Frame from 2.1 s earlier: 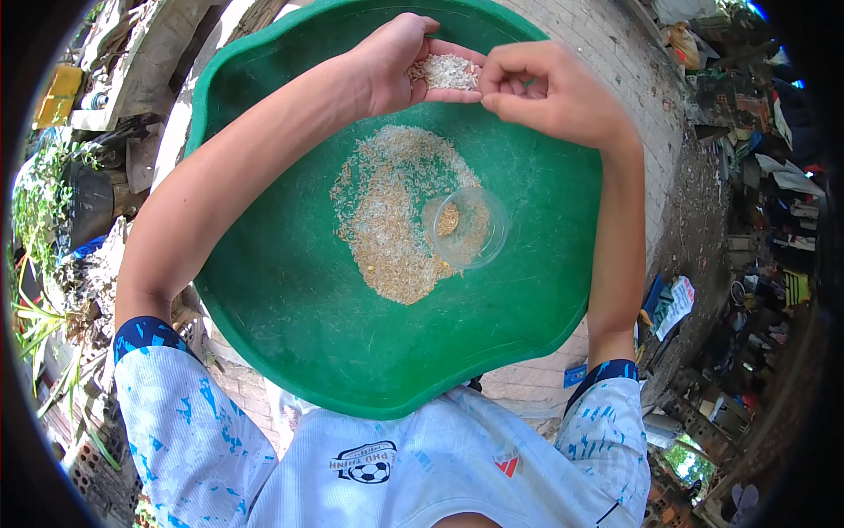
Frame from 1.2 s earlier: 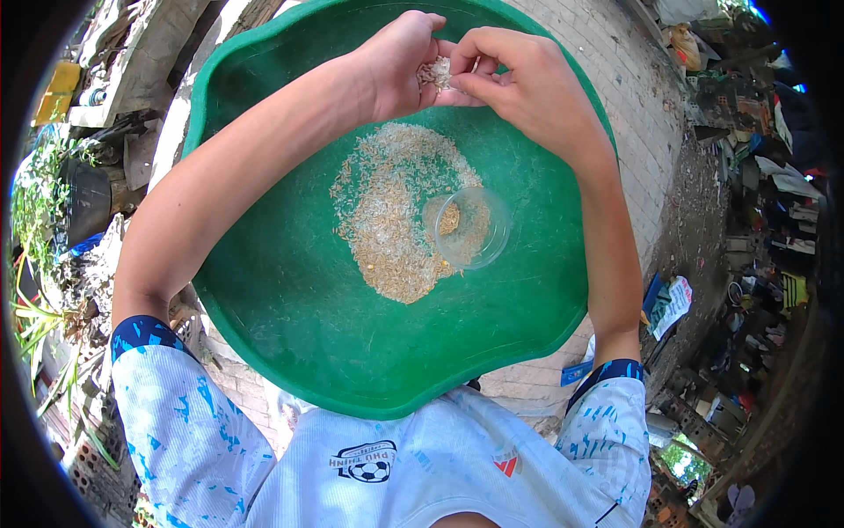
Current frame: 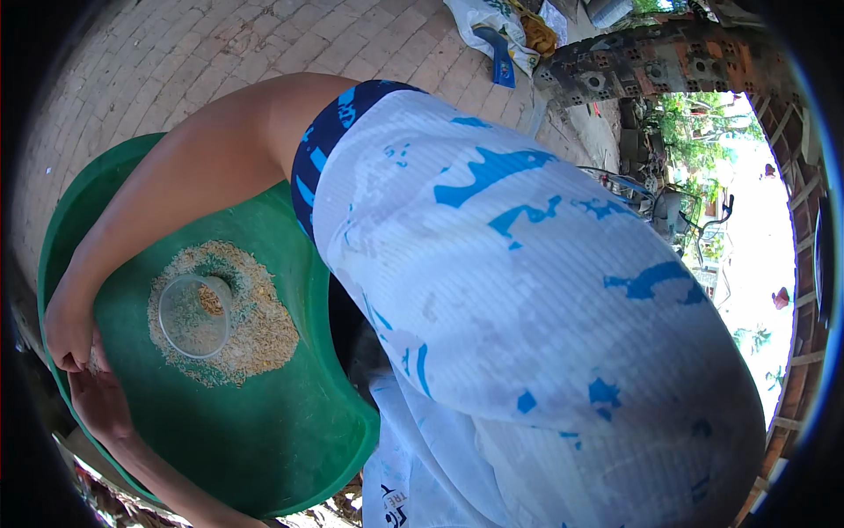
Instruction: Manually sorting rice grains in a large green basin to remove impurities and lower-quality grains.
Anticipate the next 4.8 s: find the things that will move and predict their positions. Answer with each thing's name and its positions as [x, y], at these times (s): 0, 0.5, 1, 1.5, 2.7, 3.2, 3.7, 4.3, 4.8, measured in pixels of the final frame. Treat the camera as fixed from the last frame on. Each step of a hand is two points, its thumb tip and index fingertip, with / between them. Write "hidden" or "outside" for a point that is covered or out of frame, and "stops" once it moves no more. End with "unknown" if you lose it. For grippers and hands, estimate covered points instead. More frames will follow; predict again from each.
handful of white rice grains: [95, 362] [95, 353] [96, 343] [100, 341] [95, 342] [97, 354] [93, 343] [91, 335] [89, 335]
left hand: [71, 360]/[71, 332] [75, 377]/[70, 350] [71, 363]/[79, 317] [69, 350]/[78, 313] [65, 355]/[75, 312] [63, 355]/[74, 321] [64, 357]/[72, 317] [66, 357]/[77, 306] [66, 358]/[75, 308]
right hand: [82, 368]/[82, 372] [100, 388]/[99, 388] [76, 352]/[77, 350] [89, 355]/[87, 353] [86, 355]/[80, 352] [91, 362]/[86, 365] [78, 360]/[76, 358] [105, 345]/[104, 339] [66, 322]/[64, 316]

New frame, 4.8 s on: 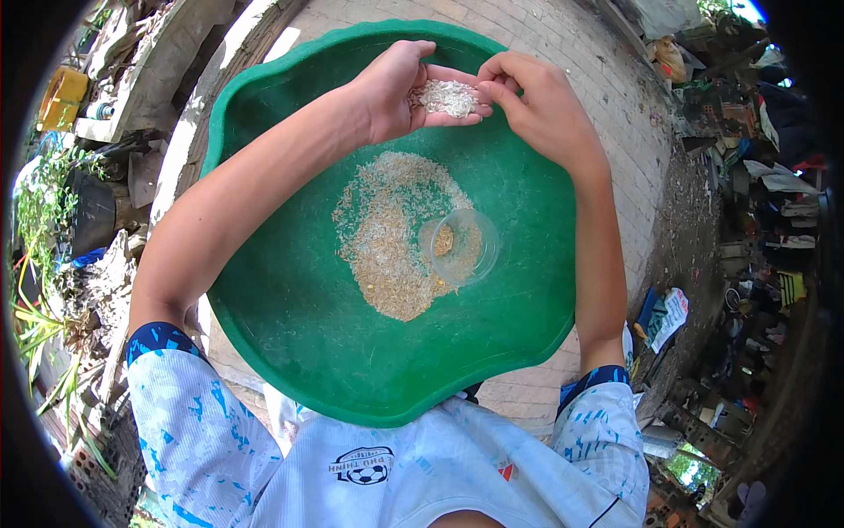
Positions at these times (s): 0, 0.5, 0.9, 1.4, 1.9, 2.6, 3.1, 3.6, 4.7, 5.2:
left hand: [430, 49]/[474, 89] [424, 47]/[471, 81] [425, 50]/[468, 82] [423, 51]/[464, 83] [426, 51]/[471, 82] [434, 48]/[478, 93] [436, 37]/[483, 91] [432, 29]/[486, 79] [433, 35]/[479, 83] [439, 33]/[485, 82]
right hand: [489, 89]/[487, 82] [490, 101]/[490, 93] [485, 105]/[487, 101] [483, 105]/[486, 100] [486, 92]/[487, 91] [457, 109]/[452, 102] [456, 98]/[453, 88] [452, 94]/[447, 88] [453, 99]/[454, 94] [452, 108]/[448, 100]

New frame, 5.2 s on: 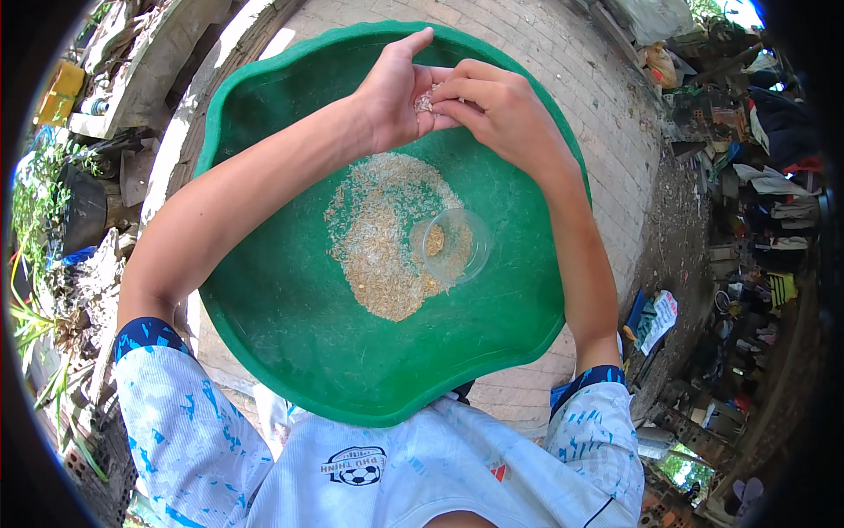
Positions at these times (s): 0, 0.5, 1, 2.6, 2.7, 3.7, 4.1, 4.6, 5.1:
handful of white rice grains: [427, 100] [425, 99] [430, 103] [451, 106] stops
right hand: [446, 107]/[442, 100] [446, 105]/[444, 97] [451, 99]/[447, 93] [464, 87]/[462, 82] [465, 86]/[463, 81] [452, 229]/[455, 227] [472, 228]/[461, 229] [469, 222]/[464, 219] [466, 199]/[473, 200]

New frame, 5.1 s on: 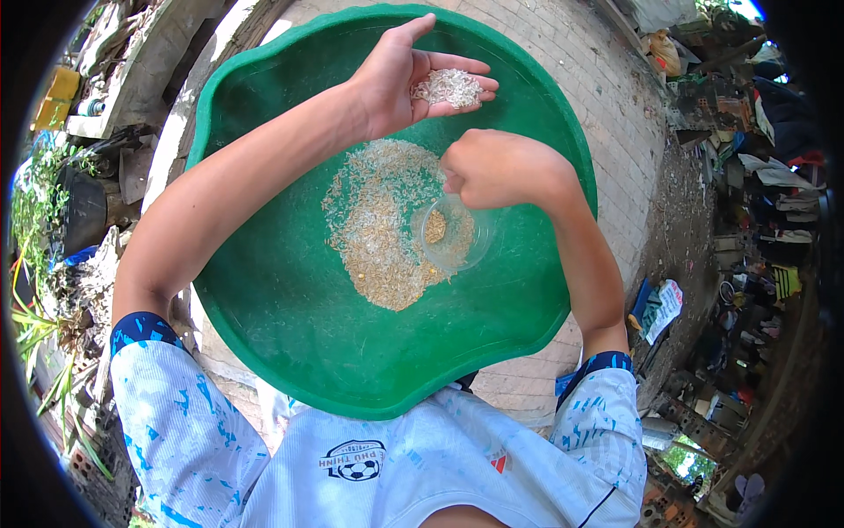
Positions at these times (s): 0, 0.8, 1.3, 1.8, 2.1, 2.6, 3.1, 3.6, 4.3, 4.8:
handful of white rice grains: [448, 87] [433, 94] [439, 96] [444, 96] [441, 96] [435, 95] [451, 91] [454, 88] [437, 88] [426, 85]
right hand: [466, 185]/[473, 186] [453, 77]/[460, 76] [454, 82]/[455, 80] [456, 83]/[458, 75] [454, 78]/[457, 72] [442, 83]/[448, 74] [465, 68]/[468, 65] [470, 68]/[470, 65] [451, 68]/[459, 66] [446, 98]/[448, 90]

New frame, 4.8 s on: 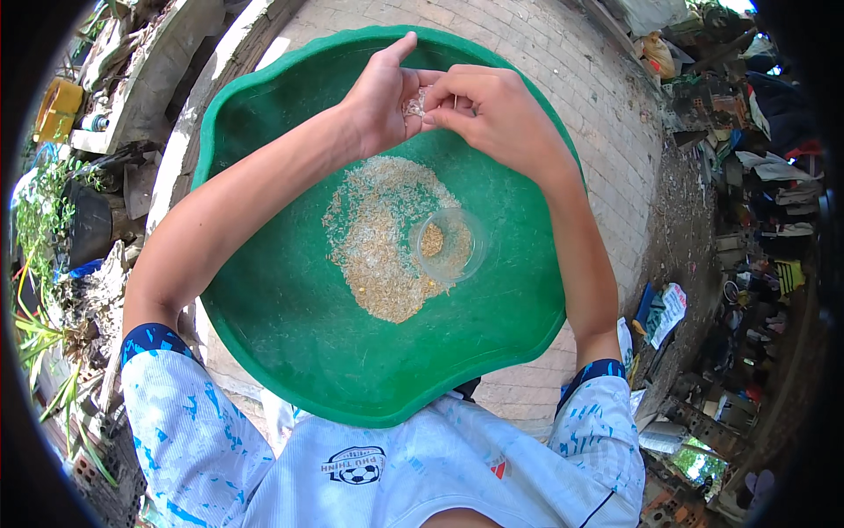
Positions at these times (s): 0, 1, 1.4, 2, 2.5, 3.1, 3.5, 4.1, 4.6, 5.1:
handful of white rice grains: [418, 103] [434, 97] [431, 97] [435, 92] [432, 96] [440, 102] [432, 103] [433, 103] [427, 98] [436, 107]
right hand: [435, 115]/[437, 107] [480, 110]/[481, 104] [463, 98]/[465, 89] [478, 103]/[486, 93] [478, 100]/[476, 94] [484, 98]/[482, 89] [465, 117]/[457, 106] [469, 125]/[464, 122] [463, 111]/[459, 105] [460, 93]/[455, 88]

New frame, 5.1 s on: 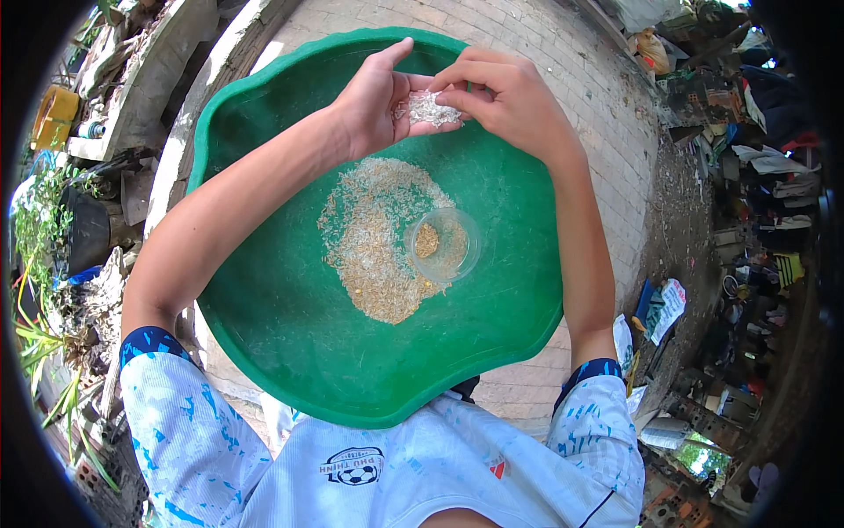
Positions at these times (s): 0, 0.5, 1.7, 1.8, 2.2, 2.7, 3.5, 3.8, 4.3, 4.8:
right hand: [450, 93]/[445, 88] [434, 102]/[433, 93] [463, 101]/[465, 95] [465, 101]/[465, 95] [464, 99]/[464, 90] [472, 79]/[470, 78] [496, 303]/[499, 284] [480, 353]/[490, 331] [461, 346]/[478, 329] [482, 321]/[488, 321]

